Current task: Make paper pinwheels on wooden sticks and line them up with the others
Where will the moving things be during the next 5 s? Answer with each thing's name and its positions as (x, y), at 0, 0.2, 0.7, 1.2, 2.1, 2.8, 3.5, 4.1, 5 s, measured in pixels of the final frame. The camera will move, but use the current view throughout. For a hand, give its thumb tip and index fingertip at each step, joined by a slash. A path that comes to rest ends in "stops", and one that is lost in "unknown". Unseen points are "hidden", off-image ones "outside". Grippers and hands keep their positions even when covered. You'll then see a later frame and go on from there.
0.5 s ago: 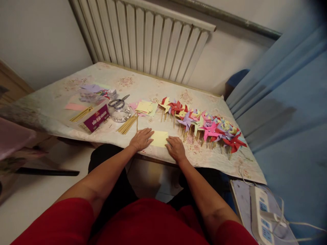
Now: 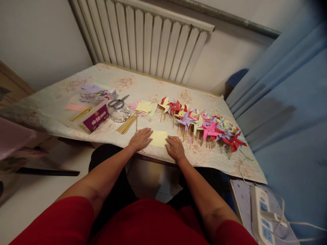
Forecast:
right hand: (166, 145)/(165, 139) (167, 144)/(165, 139) (168, 143)/(166, 139) (168, 143)/(166, 139) (171, 139)/(167, 134) stops

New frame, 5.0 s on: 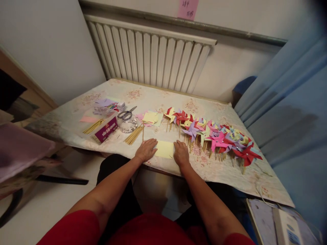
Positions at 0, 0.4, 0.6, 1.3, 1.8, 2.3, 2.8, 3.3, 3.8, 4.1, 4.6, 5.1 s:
right hand: (177, 148)/(174, 143) (178, 148)/(174, 143) (178, 149)/(173, 144) (174, 152)/(169, 151) (176, 158)/(171, 152) (171, 167)/(168, 159) (163, 161)/(165, 150) (167, 171)/(169, 158) (160, 165)/(163, 152) (165, 171)/(167, 157) (163, 156)/(166, 146) (168, 153)/(171, 144)

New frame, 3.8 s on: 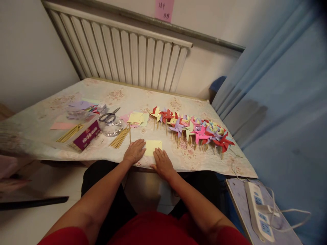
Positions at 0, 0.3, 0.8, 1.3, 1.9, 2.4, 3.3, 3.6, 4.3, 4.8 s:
right hand: (151, 165)/(152, 152) (156, 170)/(157, 156) (153, 155)/(154, 145) (157, 151)/(159, 143) (158, 153)/(157, 146) stops

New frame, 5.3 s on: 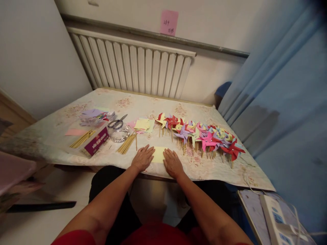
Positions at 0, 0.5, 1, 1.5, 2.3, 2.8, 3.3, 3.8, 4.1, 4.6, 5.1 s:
left hand: (153, 156)/(156, 150) (151, 155)/(155, 148) (151, 158)/(156, 152) (151, 156)/(154, 150) (151, 157)/(154, 150) (150, 156)/(154, 150) (148, 153)/(148, 146) (144, 152)/(141, 146) (142, 153)/(139, 146) (142, 153)/(141, 148) (142, 154)/(142, 148)

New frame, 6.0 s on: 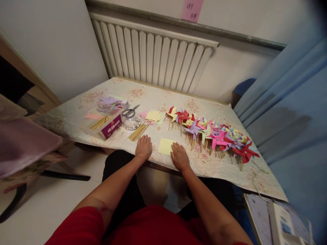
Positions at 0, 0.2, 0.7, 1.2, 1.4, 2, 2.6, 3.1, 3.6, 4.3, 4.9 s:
pale yellow paper square: (167, 146) (167, 146) (166, 146) (168, 146) (168, 145) (169, 141) (168, 140) (171, 139) (173, 139) stops
left hand: (151, 143)/(151, 139) (151, 142)/(151, 139) (159, 139)/(159, 140) (166, 136)/(164, 138) (168, 141)/(165, 139) (168, 139)/(170, 137) (168, 137)/(170, 135) (168, 135)/(169, 131) (166, 140)/(171, 138) (166, 143)/(170, 143) (169, 144)/(169, 144)
right hand: (172, 152)/(171, 146) (172, 153)/(171, 146) (172, 152)/(171, 145) (174, 150)/(173, 142) (175, 150)/(174, 142) (180, 145)/(182, 140) (171, 140)/(171, 139) (173, 140)/(175, 138) stops

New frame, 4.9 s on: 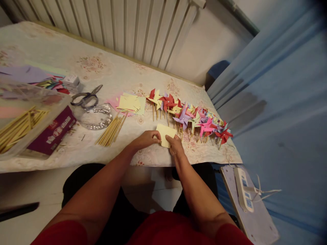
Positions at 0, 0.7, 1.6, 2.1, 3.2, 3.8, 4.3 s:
pale yellow paper square: (166, 136) (166, 136) (166, 136) (167, 136) (159, 129) (160, 131) (162, 135)
left hand: (159, 141)/(160, 141) (161, 138)/(159, 139) (160, 138)/(159, 140) (160, 134)/(159, 133) (159, 132)/(156, 134) (158, 132)/(156, 133) (161, 135)/(160, 135)
right hand: (166, 136)/(166, 131) (165, 137)/(166, 133) (164, 138)/(166, 132) (164, 138)/(166, 132) (158, 131)/(161, 127) (162, 132)/(162, 128) (164, 134)/(163, 133)

